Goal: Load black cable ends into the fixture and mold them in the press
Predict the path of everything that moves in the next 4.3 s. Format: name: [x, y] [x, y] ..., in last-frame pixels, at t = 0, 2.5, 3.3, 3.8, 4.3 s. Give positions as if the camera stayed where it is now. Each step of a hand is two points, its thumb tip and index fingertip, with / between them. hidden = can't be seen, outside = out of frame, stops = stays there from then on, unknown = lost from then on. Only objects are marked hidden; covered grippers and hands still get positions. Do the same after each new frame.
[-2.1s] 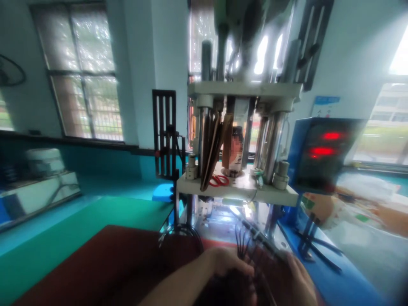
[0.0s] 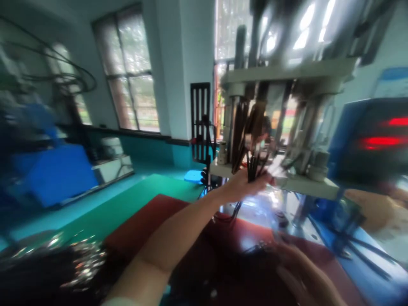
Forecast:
black cable bundle with metal ends: hidden [190, 231] [226, 214] [229, 217] [231, 217]
black cable bundle with metal ends: [249, 183] [160, 218] stops
long metal fixture bar: hidden [295, 256] hidden hidden [257, 204]
left hand: [273, 178]/[271, 187] [227, 258]/[229, 245] [237, 214]/[239, 215] [240, 216]/[240, 217] [254, 207]/[255, 198]

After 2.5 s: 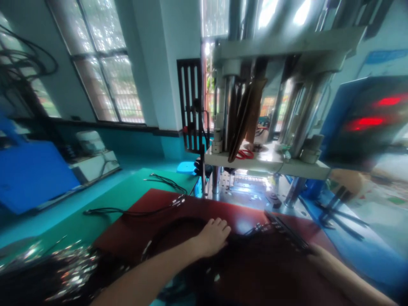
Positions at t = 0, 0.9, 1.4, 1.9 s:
black cable bundle with metal ends: [188, 222] [223, 202] [226, 205] [228, 205]
long metal fixture bar: [291, 235] hidden hidden [253, 190]
left hand: [227, 243]/[228, 231] [234, 201]/[236, 202] [237, 203]/[237, 204] [251, 193]/[251, 185]

